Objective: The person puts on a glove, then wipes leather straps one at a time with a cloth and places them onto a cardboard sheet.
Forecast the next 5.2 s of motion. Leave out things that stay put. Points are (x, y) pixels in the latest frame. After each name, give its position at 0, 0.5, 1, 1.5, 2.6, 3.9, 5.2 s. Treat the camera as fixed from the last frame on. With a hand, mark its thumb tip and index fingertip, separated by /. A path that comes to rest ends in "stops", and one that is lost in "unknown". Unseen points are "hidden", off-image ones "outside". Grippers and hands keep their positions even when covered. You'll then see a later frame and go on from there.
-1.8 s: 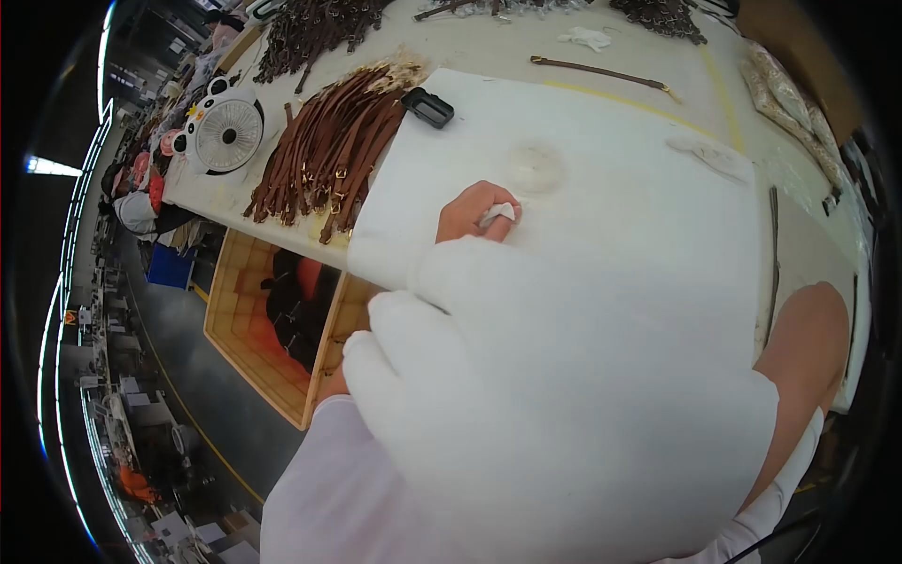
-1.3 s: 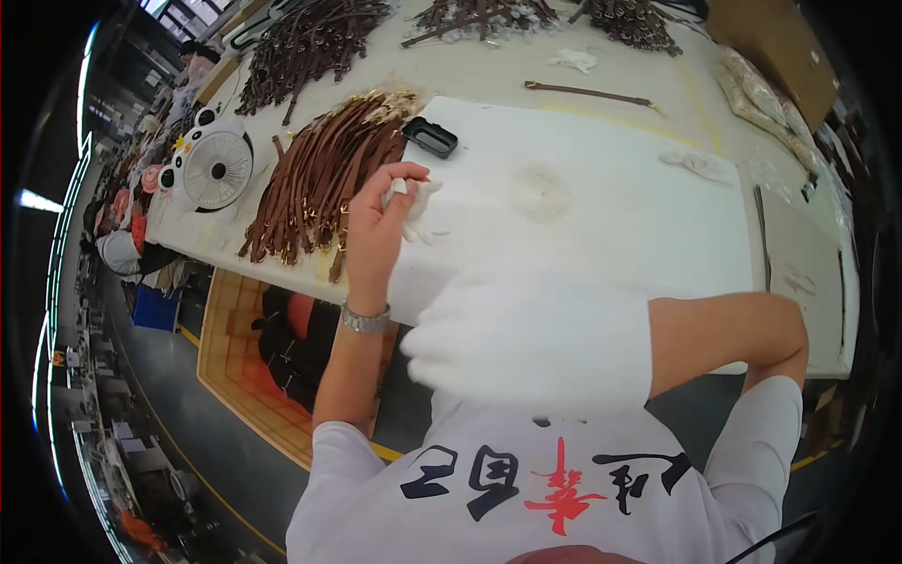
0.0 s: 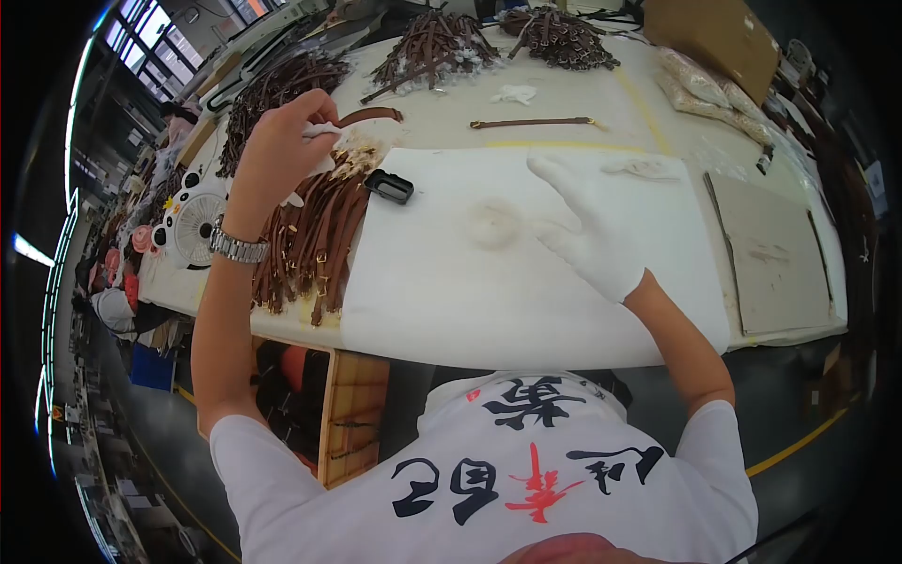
white wiping cloth: (321, 144) (421, 264) (417, 274) (403, 269) (461, 275) (570, 294) (460, 266)
brown leather strap with gold buckle: (352, 117) (508, 264) (504, 280) stops
left hand: (332, 132)/(327, 121) (421, 271)/(432, 255) (422, 281)/(421, 272) (415, 276)/(410, 271) (449, 274)/(462, 266) (549, 291)/(561, 281) (452, 240)/(468, 240)
right hand: (539, 221)/(534, 168) (570, 283)/(562, 266) (585, 289)/(573, 269) (583, 289)/(568, 275) (577, 289)/(578, 280) (582, 292)/(578, 285) (587, 291)/(574, 275)

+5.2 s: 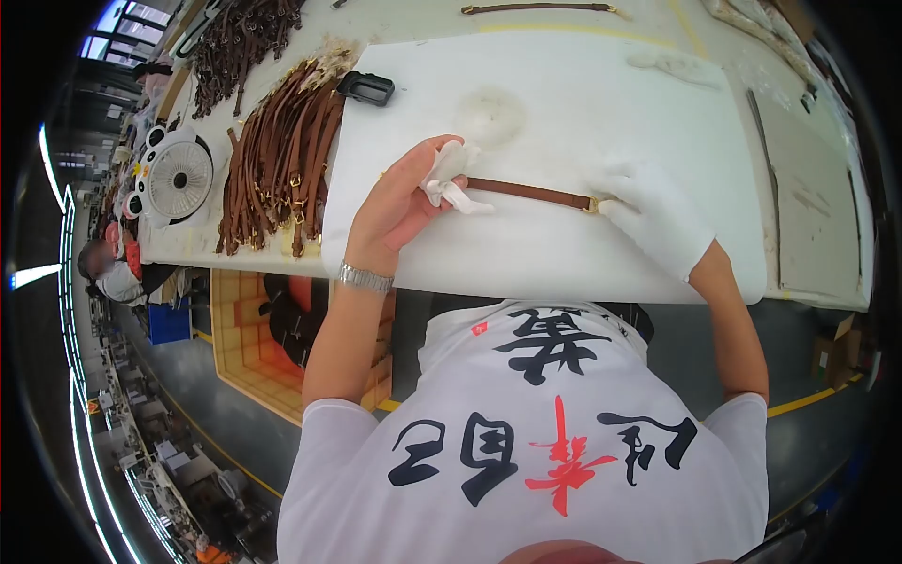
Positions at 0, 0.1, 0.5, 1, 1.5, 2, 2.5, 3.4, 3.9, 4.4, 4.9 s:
white wiping cloth: (450, 175) (436, 168) (417, 146) (481, 122) (479, 128) (430, 116) (419, 157) (574, 203) (484, 189) (506, 183) (591, 211)
brown leather strap with gold buckle: (505, 188) (498, 187) (498, 187) (498, 187) (498, 187) (498, 187) (498, 187) (485, 186) (504, 189) (517, 191) (499, 188)
left hand: (437, 144)/(460, 142) (437, 148)/(451, 138) (434, 136)/(431, 129) (480, 131)/(493, 110) (480, 130)/(489, 112) (418, 113)/(423, 91) (406, 155)/(422, 129) (552, 213)/(567, 193) (476, 199)/(486, 183) (495, 194)/(502, 177) (563, 217)/(576, 203)
right hand: (611, 209)/(596, 187) (606, 191)/(592, 158) (517, 149)/(489, 73) (502, 146)/(478, 72) (500, 146)/(478, 75) (499, 144)/(474, 76) (506, 148)/(482, 79) (608, 221)/(602, 207) (611, 218)/(609, 208) (607, 216)/(610, 208) (605, 221)/(607, 214)

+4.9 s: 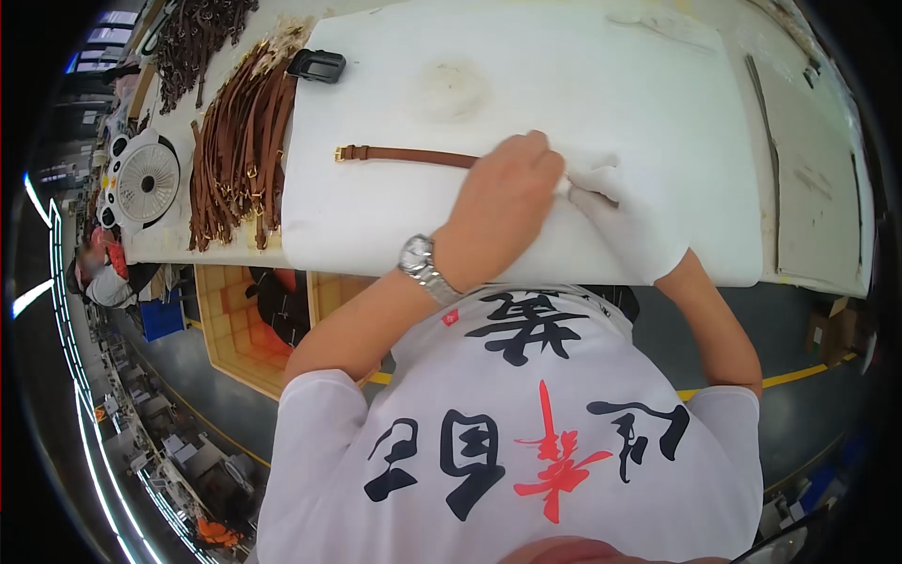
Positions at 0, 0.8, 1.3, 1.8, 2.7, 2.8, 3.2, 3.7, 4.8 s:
white wiping cloth: (561, 185) (457, 159) (399, 150) (464, 158) (324, 168) (348, 158) (412, 157) (455, 160) (361, 178)
brown leather strap with gold buckle: (459, 161) (433, 153) (462, 160) (482, 164) (474, 157) (464, 158) (475, 158) (481, 160) (392, 154)
left hand: (528, 192)/(542, 176) (494, 169)/(501, 157) (391, 155)/(393, 144) (448, 158)/(453, 148) (334, 163)/(334, 155) (355, 161)/(354, 147) (417, 163)/(416, 153) (439, 160)/(436, 154) (362, 185)/(367, 157)
right hand: (578, 196)/(581, 187) (557, 191)/(555, 175) (555, 185)/(553, 170) (553, 184)/(554, 171) (587, 172)/(584, 158) (558, 167)/(553, 151) (520, 166)/(514, 153) (514, 165)/(514, 157) (383, 160)/(393, 152)

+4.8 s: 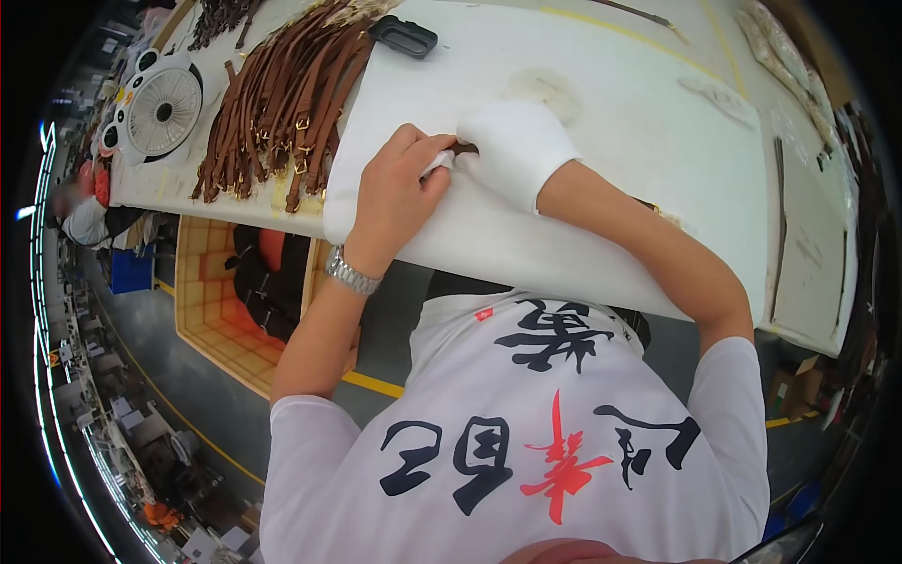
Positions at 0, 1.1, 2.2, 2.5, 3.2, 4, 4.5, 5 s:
white wiping cloth: (440, 162) (549, 162) (493, 150) (493, 150) (466, 152) (530, 172) (468, 89) (540, 103)
brown leather strap with gold buckle: (469, 148) (546, 174) (544, 174) (549, 172) (537, 172) (545, 174) (543, 173) (555, 179)
left hand: (438, 170)/(452, 143) (531, 160)/(549, 155) (483, 153)/(496, 141) (482, 152)/(499, 139) (460, 155)/(467, 142) (509, 173)/(522, 164) (480, 90)/(484, 82) (527, 100)/(543, 94)
right hand: (467, 151)/(475, 146) (581, 193)/(568, 183) (543, 176)/(545, 166) (562, 182)/(569, 167) (562, 181)/(566, 170) (554, 180)/(557, 170) (566, 185)/(560, 155) (543, 126)/(539, 53)

